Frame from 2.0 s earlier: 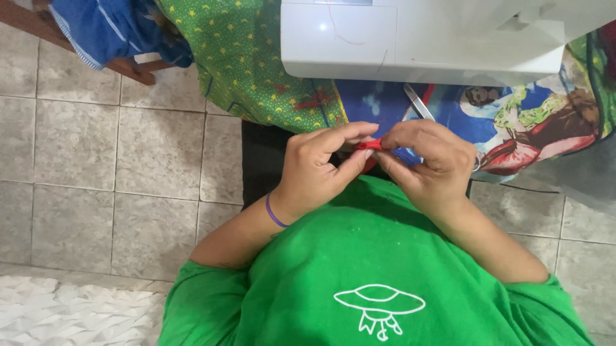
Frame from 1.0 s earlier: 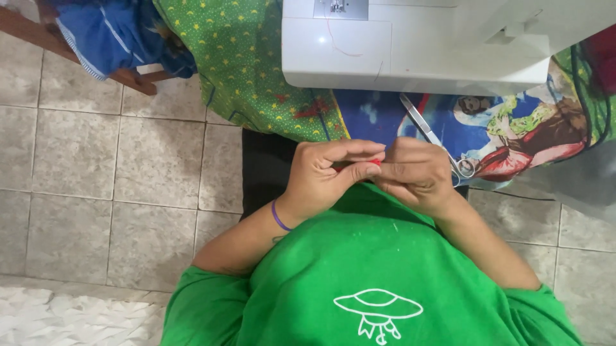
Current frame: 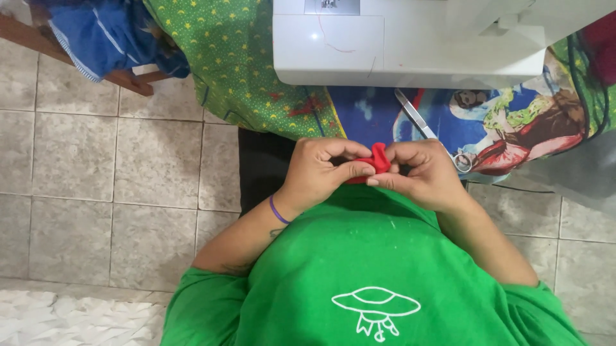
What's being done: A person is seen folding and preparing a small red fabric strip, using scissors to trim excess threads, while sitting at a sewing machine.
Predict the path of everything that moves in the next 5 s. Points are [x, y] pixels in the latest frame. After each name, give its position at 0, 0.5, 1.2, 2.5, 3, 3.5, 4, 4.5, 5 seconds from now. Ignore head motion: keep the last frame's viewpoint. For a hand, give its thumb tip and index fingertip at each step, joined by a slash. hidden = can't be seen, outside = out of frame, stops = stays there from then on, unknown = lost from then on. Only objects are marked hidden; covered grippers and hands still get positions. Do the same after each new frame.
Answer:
red fabric strip: [376, 161] [352, 143] [364, 153] [360, 154] [359, 158] [357, 152] stops
left hand: [377, 169]/[372, 153] [350, 150]/[341, 132] [373, 163]/[365, 147] [366, 157]/[371, 146] [365, 156]/[365, 150] [365, 160]/[358, 152] [370, 158]/[368, 150] [368, 164]/[359, 153] [363, 159]/[359, 153]
right hand: [369, 181]/[380, 174] [411, 147]/[450, 164] [365, 169]/[377, 156] [375, 154]/[382, 152] [370, 164]/[378, 159] [378, 160]/[395, 152] [371, 174]/[387, 165] [378, 155]/[397, 145] [376, 156]/[388, 150]

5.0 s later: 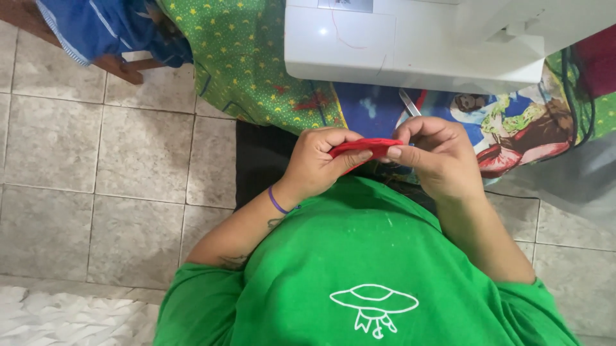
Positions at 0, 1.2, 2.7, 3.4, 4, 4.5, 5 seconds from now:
red fabric strip: [369, 146] [371, 143] [361, 147] [364, 147] [387, 146] [400, 116] [406, 100]
left hand: [372, 154]/[367, 148] [385, 148]/[384, 140] [375, 149]/[377, 145] [380, 150]/[380, 144] [400, 157]/[402, 150] [416, 121]/[417, 118] [419, 104]/[420, 98]
right hand: [383, 152]/[395, 146] [378, 147]/[395, 139] [378, 150]/[388, 154] [381, 147]/[386, 154] [405, 149]/[410, 157] [435, 124]/[442, 132] [423, 107]/[434, 106]

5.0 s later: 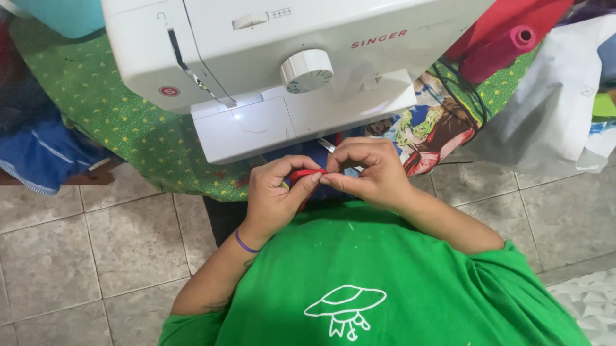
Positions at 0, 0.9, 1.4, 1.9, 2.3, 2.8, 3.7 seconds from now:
red fabric strip: [306, 175] [315, 168] [322, 175] [329, 172] [317, 159] [311, 171] [295, 176]
left hand: [318, 172]/[318, 167] [330, 166]/[328, 161] [330, 150]/[330, 146] [336, 141]/[344, 139] [312, 123]/[312, 117] [261, 163]/[254, 139] [202, 187]/[206, 186]
right hand: [320, 178]/[329, 173] [330, 174]/[337, 169] [352, 163]/[366, 162] [348, 147]/[355, 146] [306, 172]/[307, 167] [341, 172]/[339, 168] [387, 152]/[385, 144]

